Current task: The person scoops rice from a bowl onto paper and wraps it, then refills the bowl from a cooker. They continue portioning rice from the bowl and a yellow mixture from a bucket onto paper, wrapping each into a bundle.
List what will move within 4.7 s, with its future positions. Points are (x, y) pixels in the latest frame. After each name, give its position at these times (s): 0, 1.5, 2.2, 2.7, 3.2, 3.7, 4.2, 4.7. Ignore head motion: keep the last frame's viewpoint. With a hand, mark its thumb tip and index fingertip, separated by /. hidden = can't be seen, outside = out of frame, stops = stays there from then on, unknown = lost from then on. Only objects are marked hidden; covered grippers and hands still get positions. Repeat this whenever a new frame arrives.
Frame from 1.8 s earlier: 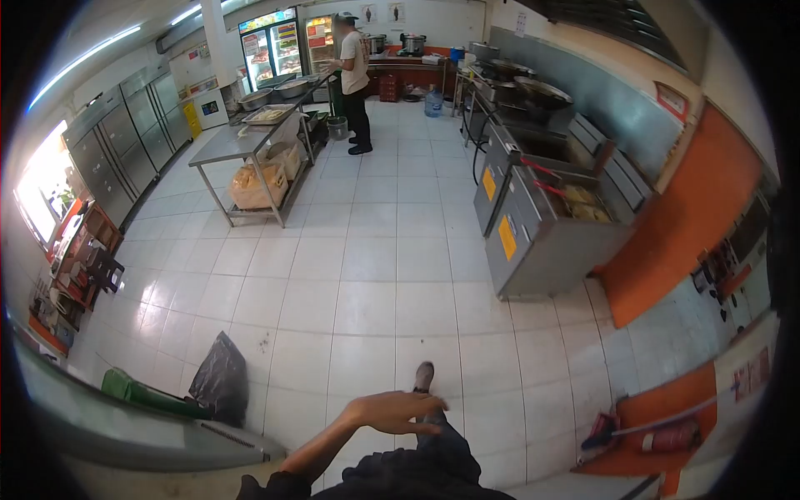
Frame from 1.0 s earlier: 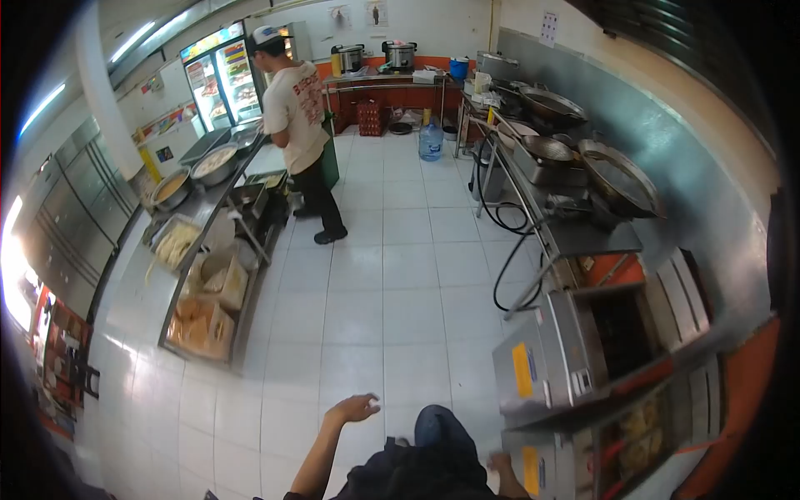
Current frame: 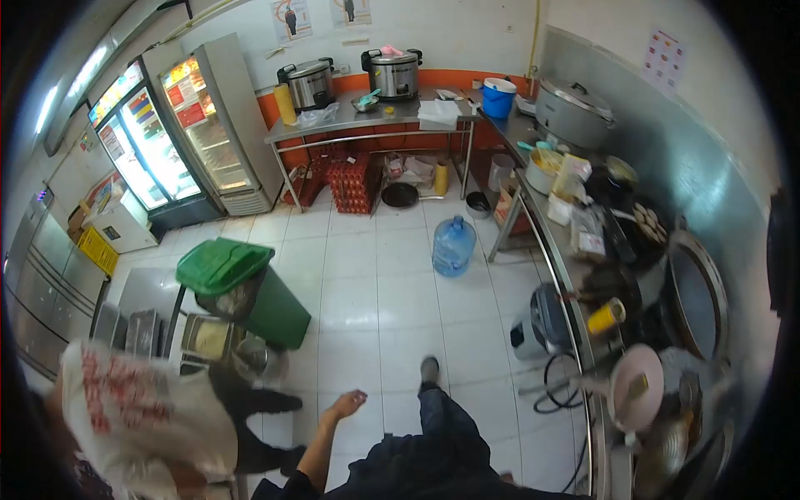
pink plastic scoop: (391, 51) (391, 51) (391, 51) (430, 54) (524, 79) (511, 73) (432, 66) (409, 100)
left hand: (364, 398)/(365, 395) (436, 102)/(437, 101) (429, 106)/(427, 101) (431, 111)/(433, 107) (438, 102)/(440, 99) (450, 96)/(452, 94) (415, 93)/(415, 94) (395, 70)/(397, 71)
right hand: (497, 460)/(498, 464) (445, 111)/(450, 108) (412, 47)/(411, 45) (432, 55)/(432, 58) (517, 77)/(516, 80) (506, 70)/(504, 73) (436, 69)/(434, 71) (416, 98)/(415, 100)

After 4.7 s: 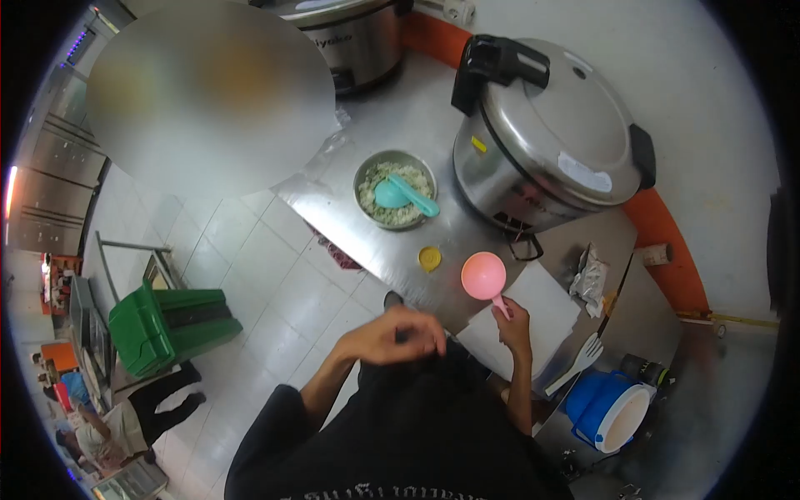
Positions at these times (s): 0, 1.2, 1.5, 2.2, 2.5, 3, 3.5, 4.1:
pink plastic scoop: (486, 280) (475, 259) stops
teal plastic scoop: (399, 194) (405, 186) (407, 212) (410, 189) (408, 200) (405, 195) (405, 212) (445, 215)
steel bowl of green-flecked rice: (395, 190) (390, 198) (396, 203) stops
left hand: (432, 345)/(443, 347) (359, 217)/(354, 212) (370, 227)/(365, 221) (366, 219)/(360, 212) (368, 223)/(365, 216) (368, 220)/(364, 214) (367, 227)/(363, 221) (359, 259)/(359, 261)
right hand: (496, 305)/(497, 293) (430, 210)/(426, 176) (417, 236)/(422, 218) (429, 217)/(430, 189) (420, 218)/(422, 200) (435, 224)/(429, 187) (416, 222)/(422, 209) (445, 244)/(438, 242)

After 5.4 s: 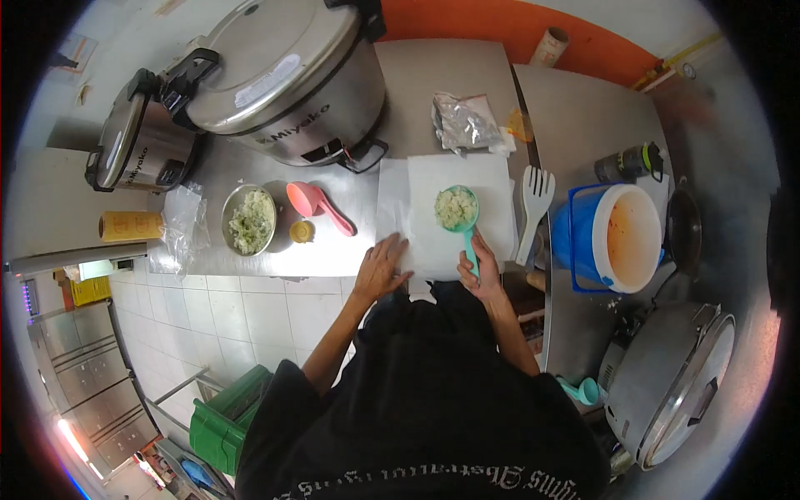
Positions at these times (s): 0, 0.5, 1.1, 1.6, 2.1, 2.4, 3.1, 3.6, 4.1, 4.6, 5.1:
teal plastic scoop: (459, 215) (469, 181) (502, 153) stops
white wrapping paper sheet: (431, 215) (427, 215) (425, 208) (427, 224) (427, 228) (427, 225) (423, 224) (422, 236) (426, 236) (428, 237) (406, 224)
left hand: (410, 270)/(406, 237) (393, 268)/(396, 253) (388, 246)/(391, 229) (389, 244)/(389, 239) (395, 224)/(383, 221) (422, 243)/(423, 232) (398, 212)/(409, 204) (384, 252)/(397, 231) (399, 241)/(400, 228) (413, 250)/(418, 218) (399, 252)/(384, 213)
right hand: (478, 236)/(460, 229) (468, 212)/(487, 184) (457, 243)/(453, 226) (457, 247)/(457, 242) (461, 239)/(469, 231) (451, 202)/(456, 181) (449, 229)/(443, 220) (448, 253)/(444, 243) (453, 242)/(459, 237) (440, 253)/(441, 244) (413, 197)/(401, 209)

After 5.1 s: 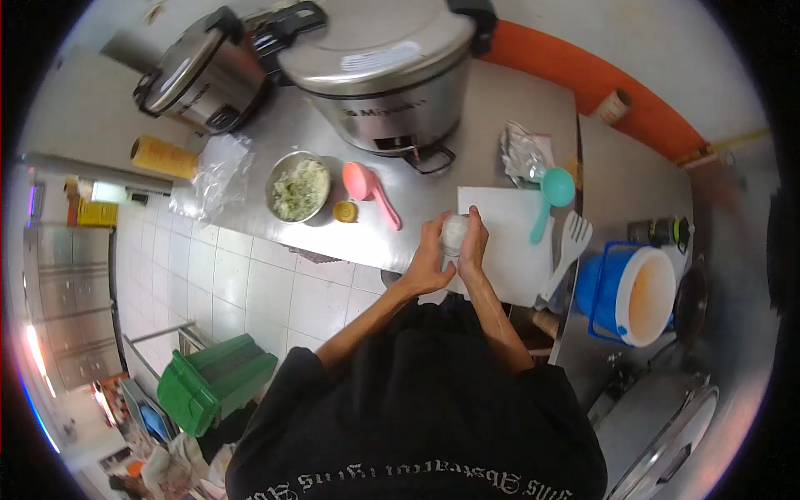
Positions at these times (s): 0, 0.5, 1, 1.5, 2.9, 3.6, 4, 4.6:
pink plastic scoop: (365, 186) (365, 186) (302, 167) (305, 181) (317, 175) (332, 175) (515, 248) (511, 217)
white wrapping paper sheet: (455, 234) (435, 224) (418, 215) stops
white wrapping paper sheet: (506, 244) (506, 244) (506, 244) (506, 244) (506, 244) (506, 244) (493, 232) (469, 237)
left hand: (452, 257)/(451, 216) (322, 245)/(325, 237) (269, 207)/(268, 201) (266, 206)/(265, 201) (263, 195)/(262, 188) (249, 225)/(248, 219) (482, 286)/(493, 257) (431, 278)/(459, 262)
right hand: (473, 210)/(457, 218) (391, 199)/(406, 186) (320, 188)/(315, 162) (310, 184)/(305, 173) (317, 186)/(318, 181) (330, 199)/(329, 193) (518, 279)/(519, 261) (510, 253)/(528, 230)

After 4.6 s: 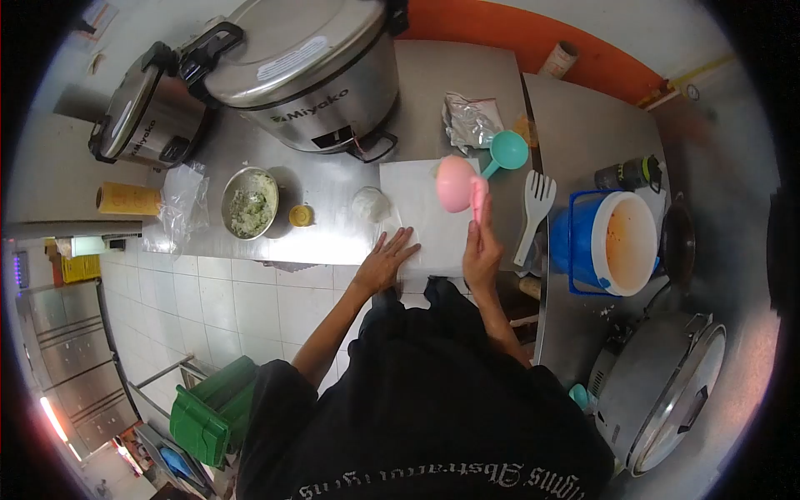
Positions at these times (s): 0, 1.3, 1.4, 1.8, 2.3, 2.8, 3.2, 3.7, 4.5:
pink plastic scoop: (460, 187) (252, 197) stops
teal plastic scoop: (505, 154) (504, 154) (507, 161) (519, 166) stops
white wrapping paper sheet: (429, 216) (432, 215) (430, 214) (432, 218) (431, 222) (433, 236) (437, 231) (433, 230) (425, 241)
left hand: (394, 265)/(419, 244) (408, 263)/(410, 257) (409, 259)/(408, 257) (409, 254)/(401, 253) (387, 260)/(403, 248) (405, 230)/(397, 235) (437, 248)/(443, 238) (444, 228)/(451, 198) (402, 254)/(404, 244)
right hand: (463, 224)/(477, 197) (476, 180)/(489, 184) (488, 189)/(499, 191) (466, 225)/(477, 213) (471, 265)/(459, 254) (471, 238)/(473, 235) (454, 210)/(454, 196) (451, 225)/(451, 222) (464, 257)/(461, 250)

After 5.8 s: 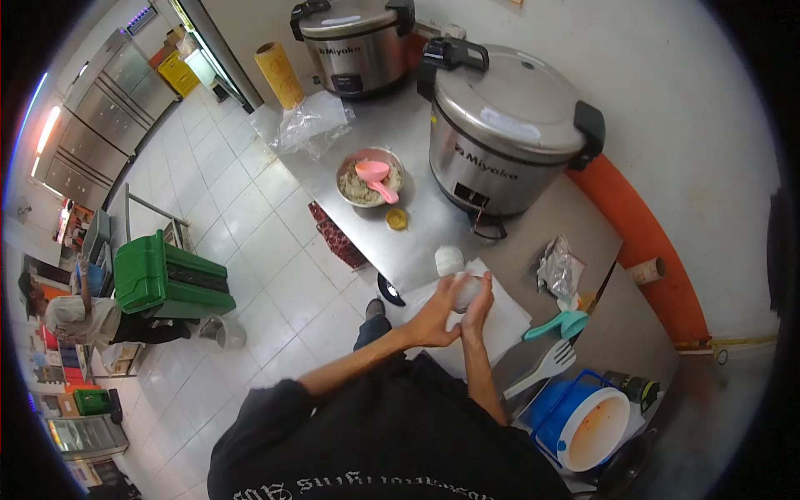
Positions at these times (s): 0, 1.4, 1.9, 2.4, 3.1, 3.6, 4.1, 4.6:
teal plastic scoop: (565, 325) (565, 325) (565, 325) (569, 329) (554, 94) (495, 107) (473, 111) (584, 145)
white wrapping paper sheet: (466, 292) (450, 263) stops
large rice cooker lid: (510, 97) (660, 108) (671, 140) stops
left hand: (462, 326)/(467, 277) (294, 240)/(301, 242) (357, 262)/(363, 263) (349, 129)/(357, 125) (433, 66)/(436, 70) (432, 65)/(440, 63) (431, 64)/(441, 62) (429, 71)/(439, 76)

